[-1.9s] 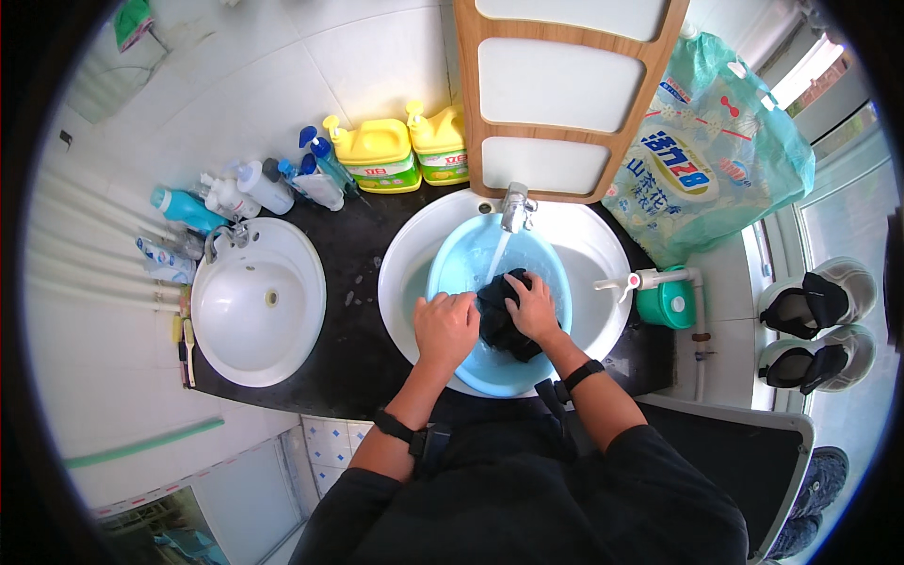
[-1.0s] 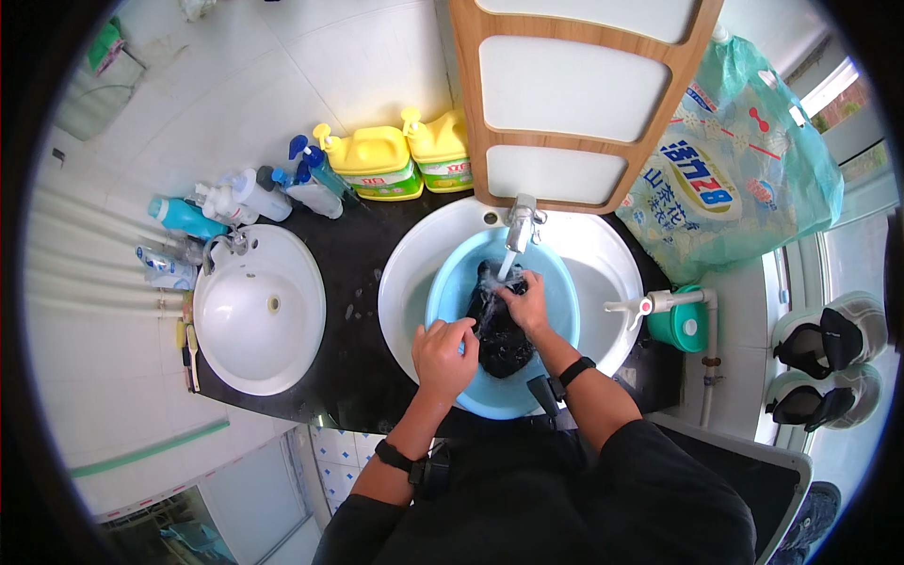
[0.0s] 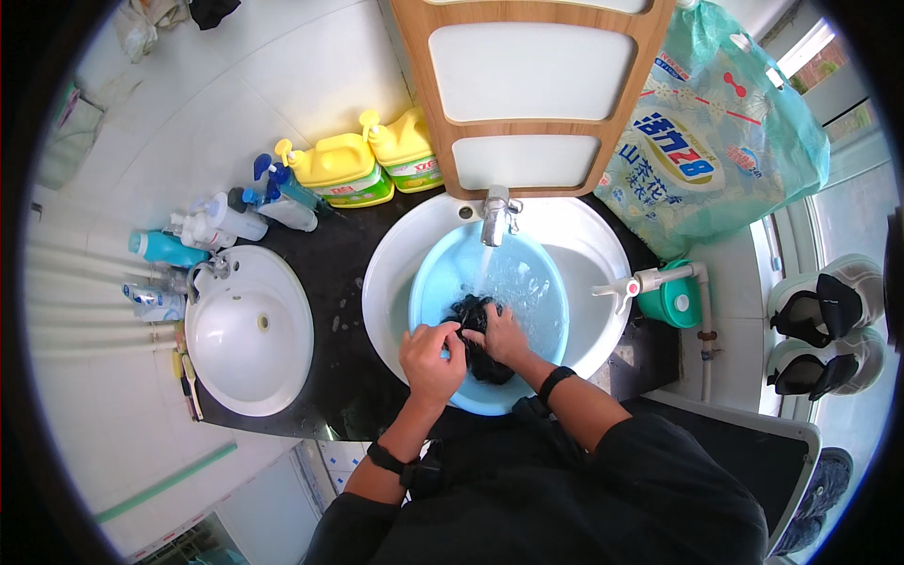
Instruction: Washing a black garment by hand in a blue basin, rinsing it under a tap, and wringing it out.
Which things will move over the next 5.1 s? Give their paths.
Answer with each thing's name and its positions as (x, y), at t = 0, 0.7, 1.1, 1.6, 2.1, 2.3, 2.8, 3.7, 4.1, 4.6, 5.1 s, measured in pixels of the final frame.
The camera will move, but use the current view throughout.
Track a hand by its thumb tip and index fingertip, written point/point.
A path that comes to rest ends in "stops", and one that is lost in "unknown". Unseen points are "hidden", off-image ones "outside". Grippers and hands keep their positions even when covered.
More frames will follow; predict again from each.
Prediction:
light blue plastic basin: (489, 318) (480, 315) (420, 307) (406, 294) (482, 317) (485, 313) (492, 309) (490, 319) stops
black garment: (480, 339) (456, 348) (465, 344) (477, 339) (490, 333) (497, 318) (495, 308) (508, 287) (511, 312) (497, 307) (486, 315)
left hand: (448, 336)/(454, 329) (437, 349)/(420, 310) (448, 378)/(438, 335) (454, 388)/(458, 347) (416, 351)/(413, 308) (418, 346)/(415, 305) (428, 335)/(405, 294) (470, 291)/(454, 249) (476, 326)/(461, 276) (493, 347)/(484, 276) (478, 315)/(476, 284)
right hand: (463, 336)/(489, 309) (428, 340)/(439, 301) (402, 355)/(393, 311) (398, 350)/(385, 313) (492, 343)/(487, 323) (522, 339)/(517, 323) (509, 305)/(516, 287) (584, 276)/(564, 233) (550, 305)/(547, 284) (507, 342)/(504, 276) (502, 307)/(499, 280)

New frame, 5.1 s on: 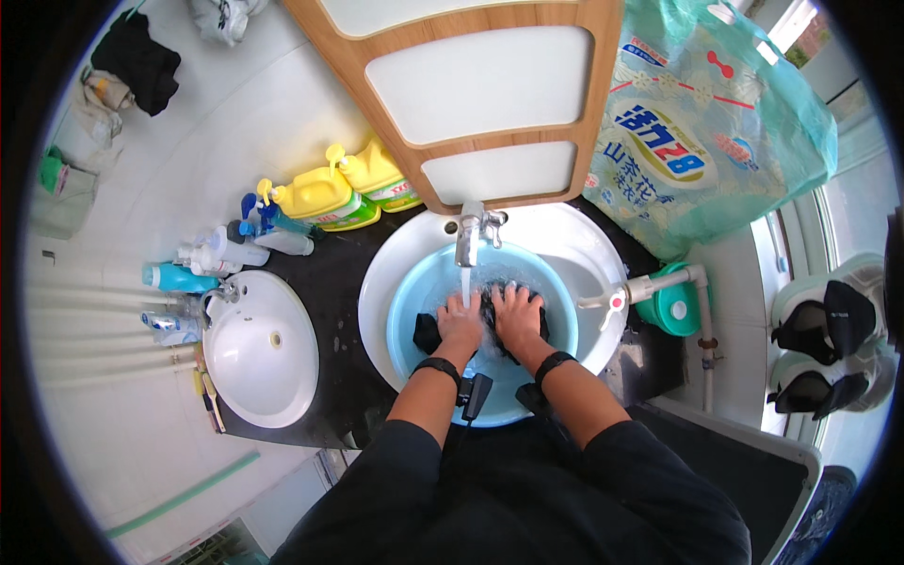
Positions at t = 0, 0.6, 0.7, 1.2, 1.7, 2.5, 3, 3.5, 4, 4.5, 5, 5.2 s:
black garment: (487, 325) (492, 332) (491, 331) (486, 336) (484, 335) (478, 355) (488, 360) (499, 327) (493, 340) (493, 334) (488, 317) (484, 343)
left hand: (480, 325)/(477, 293) (487, 325)/(468, 283) (486, 332)/(466, 285) (491, 339)/(460, 311) (478, 346)/(460, 305) (498, 321)/(475, 300) (464, 333)/(457, 314) (412, 335)/(396, 319) (415, 338)/(404, 323) stops
right hand: (503, 316)/(499, 289) (499, 313)/(498, 293) (504, 315)/(500, 291) (499, 346)/(504, 313) (488, 342)/(488, 288) (504, 361)/(505, 338) (469, 353)/(478, 302) (503, 312)/(519, 283) (466, 343)/(474, 289) (470, 313)/(475, 293) (488, 296)/(515, 258) (493, 362)/(504, 311)

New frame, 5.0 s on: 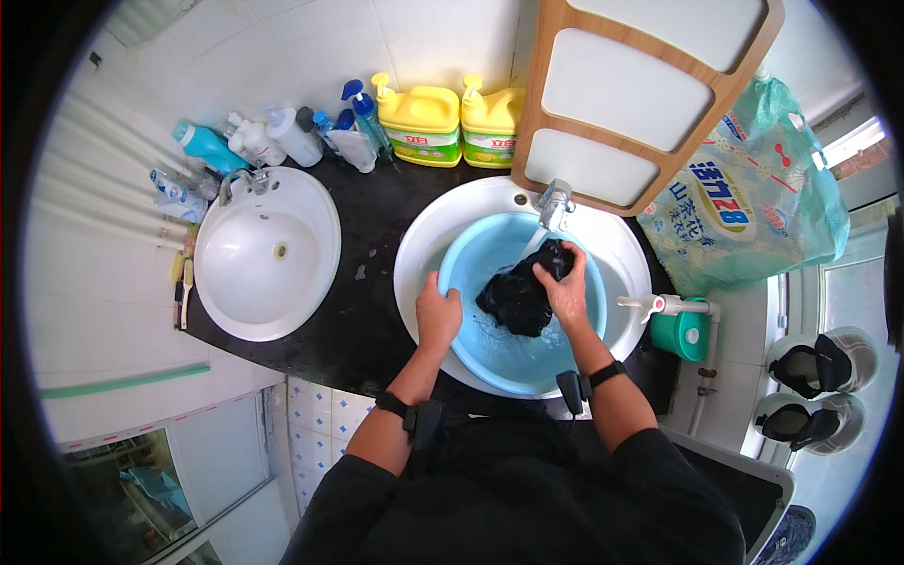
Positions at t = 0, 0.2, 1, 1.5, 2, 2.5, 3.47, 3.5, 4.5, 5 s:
light blue plastic basin: (521, 302) (524, 304) (520, 302) (522, 300) (483, 272) (507, 301) (511, 307) (513, 307) (518, 302) (520, 303)
black garment: (524, 291) (511, 315) (488, 312) (487, 328) (481, 317) (473, 302) (545, 319) (544, 320) (519, 304) (534, 305)
left hand: (451, 290)/(444, 274) (450, 289)/(444, 273) (451, 293)/(446, 277) (470, 321)/(464, 271) (473, 349)/(495, 311) (449, 327)/(448, 273) (444, 327)/(439, 288) (445, 327)/(440, 288) (445, 307)/(432, 266) (530, 325)/(529, 266)
right hand: (534, 271)/(566, 246) (516, 336)/(538, 292) (478, 294)/(494, 280) (470, 287)/(465, 289) (461, 264)/(426, 268) (483, 268)/(475, 271) (552, 304)/(551, 287) (541, 314)/(541, 295) (521, 341)/(539, 300) (531, 358)/(529, 344)

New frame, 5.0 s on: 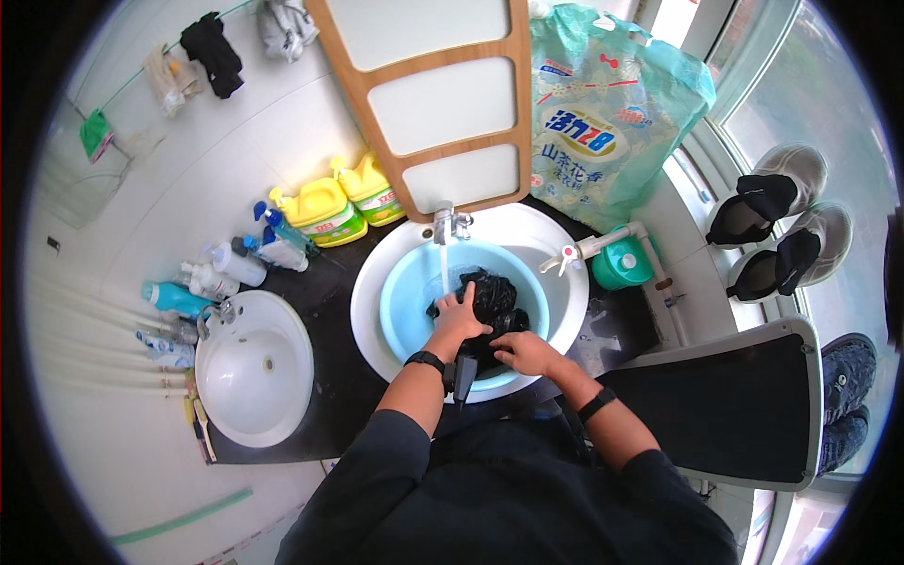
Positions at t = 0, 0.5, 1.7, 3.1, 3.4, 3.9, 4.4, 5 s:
black garment: (487, 314) (480, 331) (479, 332) (471, 317) (463, 318) (466, 326) (469, 326) (457, 308)
left hand: (492, 332)/(468, 284) (469, 327)/(449, 299) (467, 333)/(441, 303) (454, 301)/(434, 306) (451, 331)/(433, 289) (476, 348)/(453, 292) (466, 323)/(452, 293) (445, 291)/(424, 285)
right hand: (499, 356)/(494, 346) (551, 343)/(544, 342) (536, 428)/(543, 432) (519, 300)/(504, 272) (492, 329)/(487, 285) (468, 339)/(460, 291) (471, 312)/(462, 294) (474, 315)/(463, 295)

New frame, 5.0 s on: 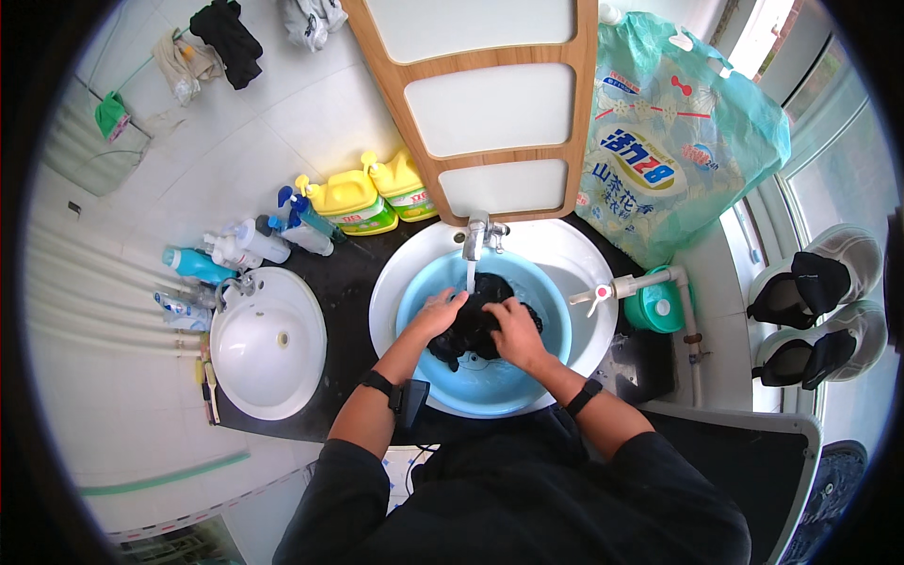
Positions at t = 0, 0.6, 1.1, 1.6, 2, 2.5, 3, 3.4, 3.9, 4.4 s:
black garment: (479, 321) (494, 342) (504, 361) (491, 345) (497, 322) (496, 354) (493, 359) (492, 345) (488, 337) (496, 351)
left hand: (469, 301)/(450, 289) (490, 323)/(470, 309) (484, 325)/(476, 320) (484, 306)/(472, 307) (475, 339)/(465, 321) (489, 371)/(476, 321) (481, 351)/(469, 330) (480, 346)/(469, 316) (475, 366)/(468, 306) (479, 362)/(474, 333)
right hand: (494, 333)/(486, 310) (488, 314)/(491, 293) (486, 315)/(490, 299) (482, 298)/(490, 299) (494, 349)/(501, 343) (478, 321)/(495, 299) (486, 312)/(493, 309) (490, 292)/(498, 301) (494, 340)/(496, 305) (485, 328)/(492, 312)

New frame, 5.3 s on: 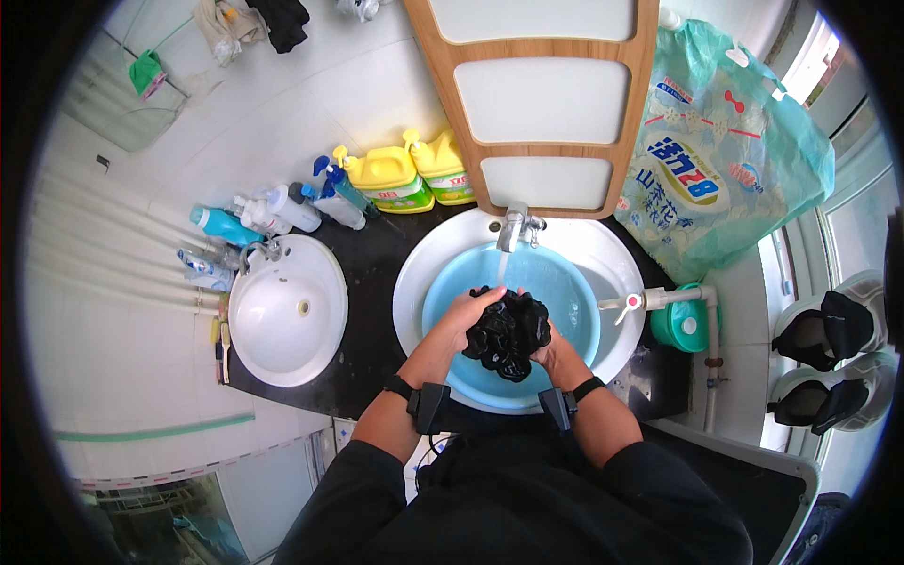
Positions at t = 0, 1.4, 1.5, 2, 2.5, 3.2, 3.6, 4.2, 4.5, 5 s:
light blue plastic basin: (510, 325) (491, 321) (483, 320) (427, 294) (422, 288) (362, 280) (400, 304) (368, 331) stops
black garment: (506, 332) (564, 323) (567, 323) (557, 314) (542, 322) (523, 327) (487, 312) (389, 342) stops
left hand: (504, 292)/(502, 301) (439, 336)/(436, 313) (439, 337)/(436, 316) (409, 356)/(405, 363) (380, 367)/(380, 390) (335, 369)/(335, 372) (353, 364)/(347, 346) (322, 393)/(312, 375) (324, 394)/(314, 374) (333, 392)/(323, 376)
right hand: (521, 290)/(494, 302) (587, 301)/(564, 292) (590, 301)/(566, 291) (589, 292)/(564, 279) (578, 298)/(546, 282) (561, 299)/(530, 285) (516, 293)/(487, 284) (543, 251)/(545, 218) (545, 237)/(550, 217) (510, 284)/(514, 286)

